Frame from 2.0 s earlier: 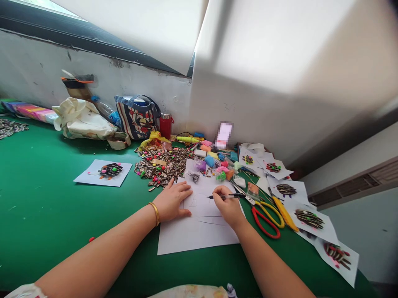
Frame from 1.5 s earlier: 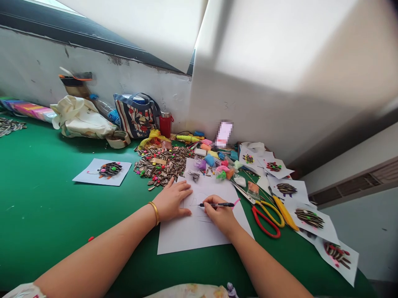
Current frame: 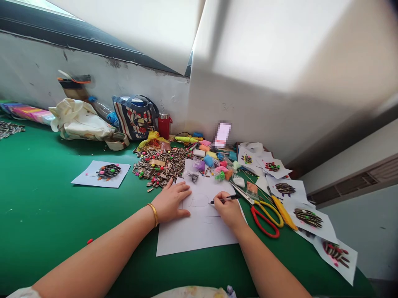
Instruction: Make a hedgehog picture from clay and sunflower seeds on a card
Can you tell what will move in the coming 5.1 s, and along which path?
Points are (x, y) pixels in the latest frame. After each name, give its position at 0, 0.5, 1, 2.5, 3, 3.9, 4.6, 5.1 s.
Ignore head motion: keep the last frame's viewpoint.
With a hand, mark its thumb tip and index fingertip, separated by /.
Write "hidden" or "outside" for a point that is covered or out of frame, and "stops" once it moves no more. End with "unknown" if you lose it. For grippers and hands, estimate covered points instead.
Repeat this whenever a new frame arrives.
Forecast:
black pen: (226, 199) (225, 201) (218, 206) (218, 205) (219, 204) (224, 202) stops
right hand: (217, 199)/(216, 203) (216, 200)/(215, 203) (207, 204)/(206, 207) (209, 204)/(208, 208) (209, 204)/(209, 207) (215, 202)/(213, 205) stops

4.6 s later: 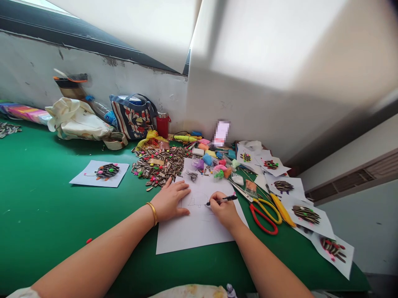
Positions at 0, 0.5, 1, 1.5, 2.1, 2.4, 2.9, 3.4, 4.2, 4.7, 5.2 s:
black pen: (222, 200) (223, 199) (223, 200) (223, 199) (224, 197) (224, 197) (224, 197) (222, 201) (210, 202) (210, 202) (214, 198)
right hand: (213, 201)/(211, 204) (214, 201)/(212, 204) (214, 200)/(213, 203) (215, 200)/(213, 204) (216, 198)/(214, 201) (216, 197)/(215, 200) (216, 197)/(215, 200) (210, 197)/(208, 196) (200, 200)/(197, 201) (201, 200)/(197, 201) (204, 195)/(201, 194)

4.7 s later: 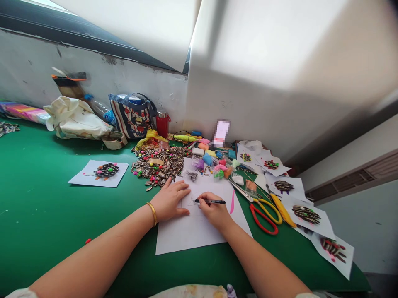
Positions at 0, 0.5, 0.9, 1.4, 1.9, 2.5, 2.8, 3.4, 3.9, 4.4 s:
black pen: (210, 202) (214, 198) (209, 199) (211, 198) (213, 197) (215, 196) (217, 195) (212, 199) stops
right hand: (201, 200)/(197, 201) (204, 195)/(201, 194) (200, 198)/(197, 197) (202, 196)/(198, 196) (204, 195)/(200, 195) (208, 193)/(204, 193) (208, 192)/(206, 193) (203, 197)/(200, 198) (204, 196)/(200, 197) (206, 195)/(202, 195)

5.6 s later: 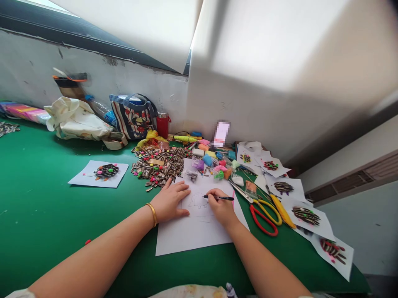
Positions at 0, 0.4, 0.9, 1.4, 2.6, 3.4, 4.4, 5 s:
black pen: (219, 198) (212, 202) (213, 201) (215, 200) (220, 199) (213, 204) (217, 202) (220, 200)
right hand: (209, 195)/(206, 197) (204, 200)/(200, 201) (205, 199)/(201, 200) (207, 198)/(203, 199) (212, 195)/(209, 197) (204, 202)/(200, 203) (208, 199)/(205, 201) (210, 198)/(207, 200)

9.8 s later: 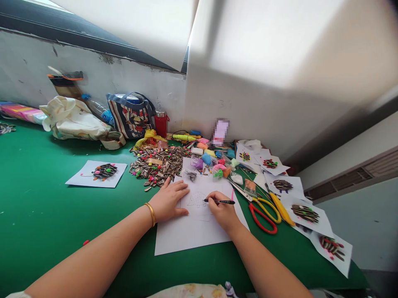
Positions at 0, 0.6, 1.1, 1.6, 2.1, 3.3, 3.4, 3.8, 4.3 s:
black pen: (220, 201) (219, 202) (219, 203) (220, 202) (230, 186) (233, 175) (234, 188) (225, 200) (221, 201)
right hand: (211, 199)/(207, 201) (210, 201)/(206, 203) (211, 201)/(207, 203) (211, 201)/(208, 203) (220, 174)/(214, 170) (225, 168)/(218, 166) (223, 182)/(217, 179) (214, 197)/(212, 200) (211, 199)/(209, 201)

